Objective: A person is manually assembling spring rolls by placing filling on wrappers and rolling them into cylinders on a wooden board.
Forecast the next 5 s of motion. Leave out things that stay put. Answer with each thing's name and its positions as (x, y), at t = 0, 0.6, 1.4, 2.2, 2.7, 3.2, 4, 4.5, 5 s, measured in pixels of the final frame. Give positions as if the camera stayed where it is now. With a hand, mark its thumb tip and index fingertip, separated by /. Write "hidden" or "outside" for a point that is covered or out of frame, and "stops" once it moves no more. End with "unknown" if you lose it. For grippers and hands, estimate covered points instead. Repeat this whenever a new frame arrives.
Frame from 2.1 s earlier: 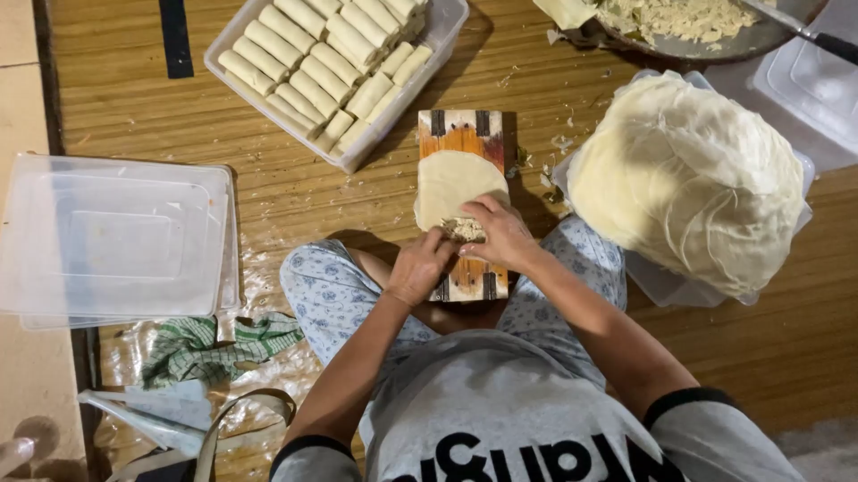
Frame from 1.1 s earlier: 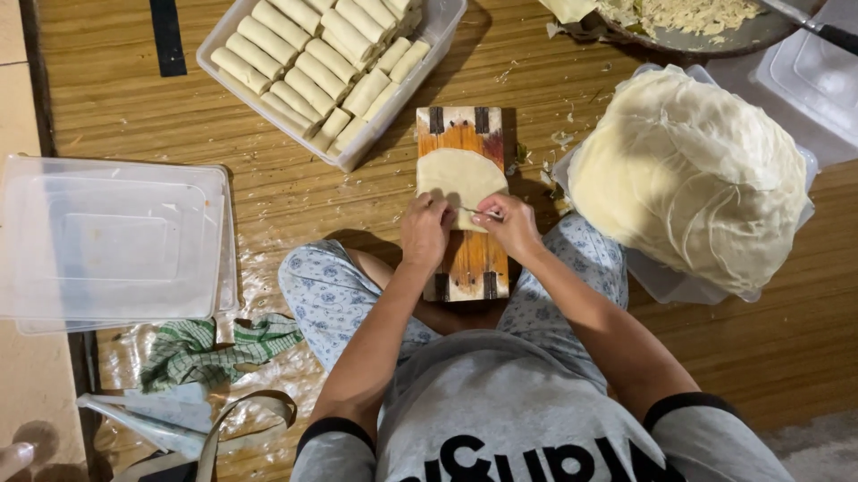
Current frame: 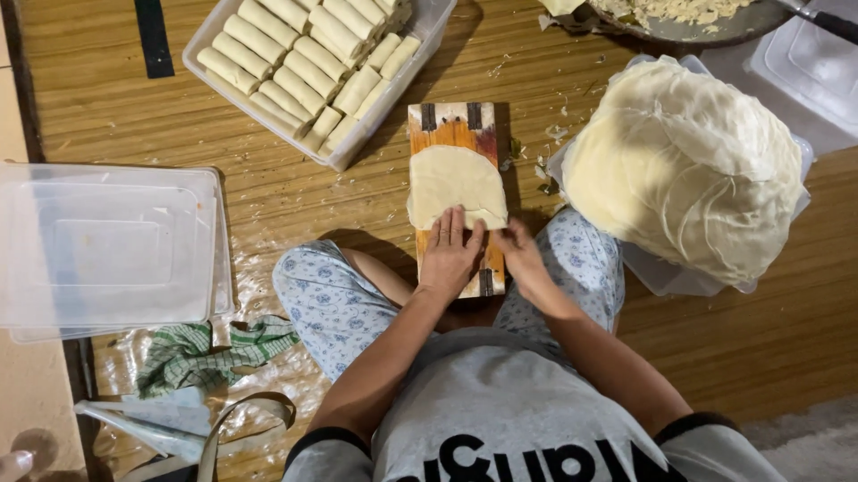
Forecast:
left hand: (484, 241)/(481, 217) (469, 261)/(464, 203) (428, 223)/(412, 221) (446, 219)/(443, 215) (448, 225)/(445, 204) (466, 238)/(453, 205) (453, 231)/(454, 219) (429, 194)/(427, 186) (444, 212)/(438, 193)
right hand: (491, 228)/(499, 220) (477, 265)/(494, 234) (442, 224)/(444, 218) (424, 183)/(440, 153) (439, 175)/(444, 146) (429, 159)/(438, 155) (469, 235)/(469, 223) (462, 196)/(463, 195) (445, 182)/(448, 184)

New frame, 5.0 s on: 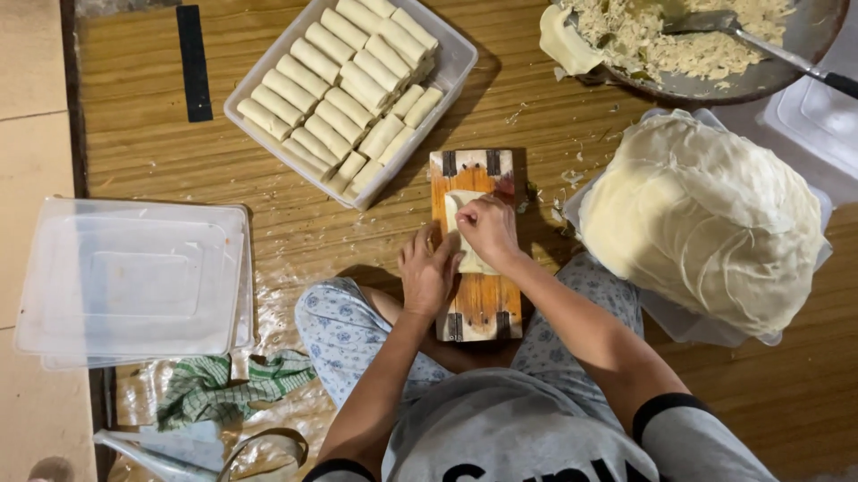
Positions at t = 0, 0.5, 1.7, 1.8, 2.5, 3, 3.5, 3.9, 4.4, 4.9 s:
spring roll wrapper with filling: (471, 234) (469, 237) (471, 224) (472, 224) (470, 228) (470, 225) (471, 214) (471, 209) (473, 192) (470, 163)
left hand: (461, 254)/(456, 236) (461, 257)/(452, 210) (460, 242)/(459, 233) (461, 245)/(462, 236) (458, 252)/(451, 243) (461, 254)/(452, 242) (470, 231)/(461, 220) (456, 213)/(448, 207) (460, 215)/(461, 188) (462, 170)/(449, 167)
right hand: (462, 220)/(464, 222) (465, 218)/(469, 213) (484, 240)/(483, 235) (484, 250)/(486, 241) (485, 249)/(489, 234) (488, 246)/(488, 239) (485, 234)/(490, 224) (492, 214)/(496, 206) (483, 215)/(486, 187) (474, 180)/(477, 158)

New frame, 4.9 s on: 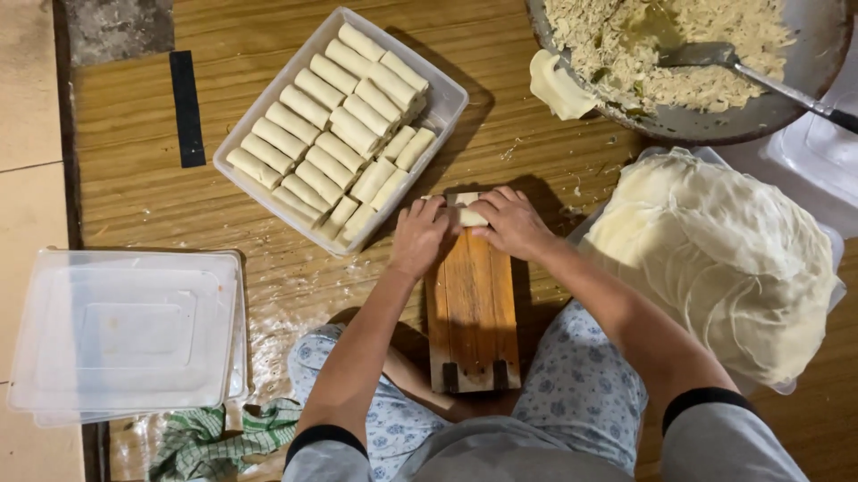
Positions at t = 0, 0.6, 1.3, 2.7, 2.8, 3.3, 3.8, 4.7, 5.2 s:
spring roll wrapper with filling: (466, 217) (462, 298) (460, 321) (455, 352) (451, 351) (447, 359) (446, 343) (424, 325) (437, 341)
left hand: (459, 225)/(445, 222) (452, 292)/(451, 281) (452, 327)/(448, 318) (452, 340)/(451, 303) (453, 339)/(446, 296) (446, 349)/(444, 332) (452, 337)/(439, 322) (427, 320)/(412, 307) (417, 309)/(416, 305)
right hand: (471, 234)/(474, 210) (477, 299)/(472, 293) (472, 322)/(472, 317) (452, 350)/(456, 308) (454, 349)/(448, 334) (454, 358)/(451, 331) (455, 350)/(450, 320) (436, 339)/(435, 317) (449, 339)/(442, 323)

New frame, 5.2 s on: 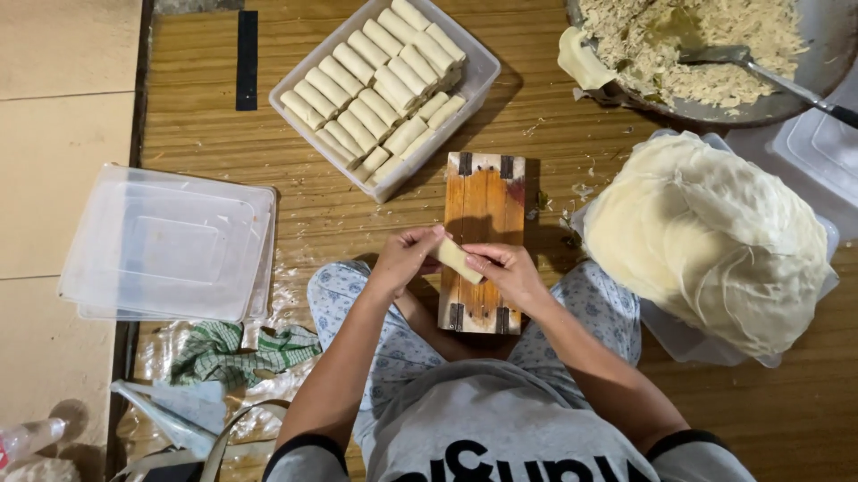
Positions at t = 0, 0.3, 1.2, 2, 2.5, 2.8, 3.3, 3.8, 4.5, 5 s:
spring roll wrapper with filling: (459, 260) (476, 262) (486, 272) (490, 229) (489, 222) (489, 225) (490, 226) (496, 232) stops
folded spare wrapper scrap: (583, 60) (583, 60) (583, 60) (583, 60) (583, 60) (583, 60) (583, 60) (583, 60) (616, 31) (628, 21)
left hand: (443, 230)/(442, 233) (471, 272)/(476, 252) (472, 263)/(476, 260) (478, 201)/(475, 193) (478, 206)/(478, 200) (475, 220)/(476, 204) (480, 239)/(478, 202) (499, 178)/(496, 175) (605, 1)/(594, 2) outside
right hand: (469, 258)/(464, 246) (492, 265)/(487, 256) (506, 267)/(502, 263) (513, 208)/(513, 205) (515, 201)/(523, 188) (505, 221)/(504, 208) (516, 216)/(516, 199) (579, 121)/(577, 116) (652, 35)/(643, 47) outside

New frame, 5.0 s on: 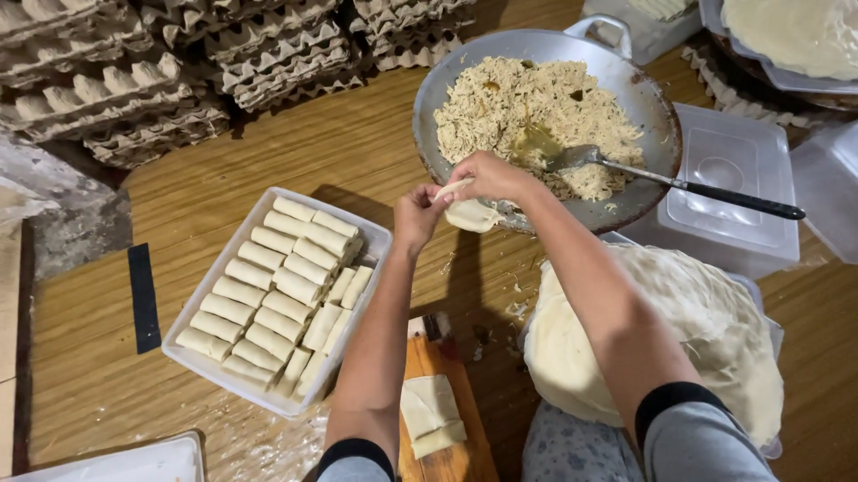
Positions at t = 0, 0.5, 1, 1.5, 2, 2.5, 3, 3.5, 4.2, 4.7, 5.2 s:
spring roll wrapper with filling: (433, 418) (433, 418) (433, 418) (433, 418) (433, 418) (433, 418) (431, 415) (429, 410) (428, 411) (419, 409) (418, 395)
folded spare wrapper scrap: (469, 209) (467, 207) (466, 205) (466, 208) (449, 216) stops
small torn wrapper piece: hidden hidden hidden (447, 182) (446, 268) (402, 407) (406, 404) (405, 399) (413, 404) (411, 407) hidden
left hand: (451, 199)/(444, 194) (448, 201)/(443, 196) (433, 196)/(432, 191) (450, 205)/(442, 205) (422, 245)/(423, 243) (397, 409)/(392, 405) (404, 413)/(400, 413) (397, 412)/(396, 419) (403, 407)/(399, 402) (410, 466)/(394, 455) (404, 432)/(395, 418)
right hand: (459, 201)/(454, 194) (448, 196)/(449, 189) (452, 182)/(453, 174) (441, 183)/(444, 175) (449, 257)/(447, 254) (416, 403)/(416, 388) (413, 408)/(421, 394) (414, 389)/(417, 385) (421, 387)/(420, 386) (432, 453)/(434, 438) (426, 412)/(430, 405)

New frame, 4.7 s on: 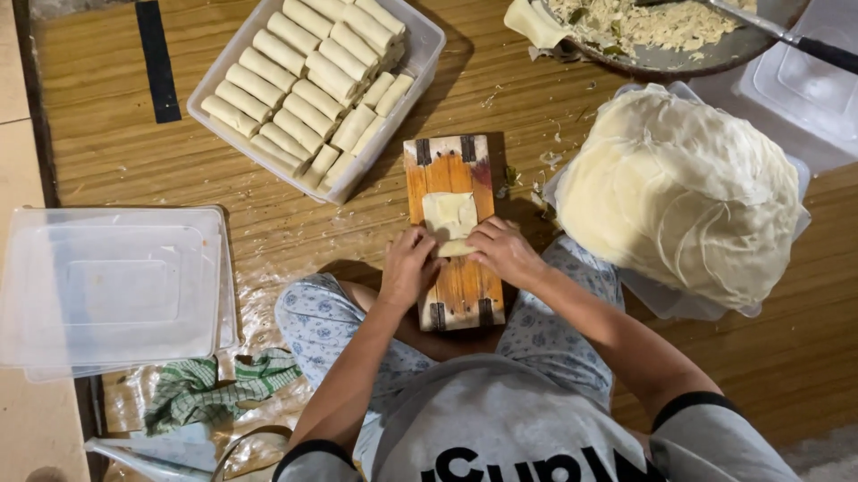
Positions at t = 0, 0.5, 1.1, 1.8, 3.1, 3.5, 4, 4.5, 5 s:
spring roll wrapper with filling: (450, 229) (451, 217) (450, 206) (443, 184) (447, 241) (445, 241) (443, 240) (453, 263) (449, 265)
left hand: (445, 261)/(434, 249) (444, 234)/(437, 219) (434, 195)/(430, 182) (433, 174)/(428, 148) (438, 235)/(434, 236) (437, 241)/(436, 234) (429, 238)/(425, 236) (439, 289)/(441, 228) (442, 274)/(433, 261)
right hand: (467, 257)/(470, 245) (465, 223)/(469, 219) (464, 198)/(465, 192) (458, 175)/(450, 158) (453, 244)/(448, 237) (450, 247)/(444, 231) (450, 244)/(446, 229) (467, 266)/(455, 265) (458, 285)/(452, 285)

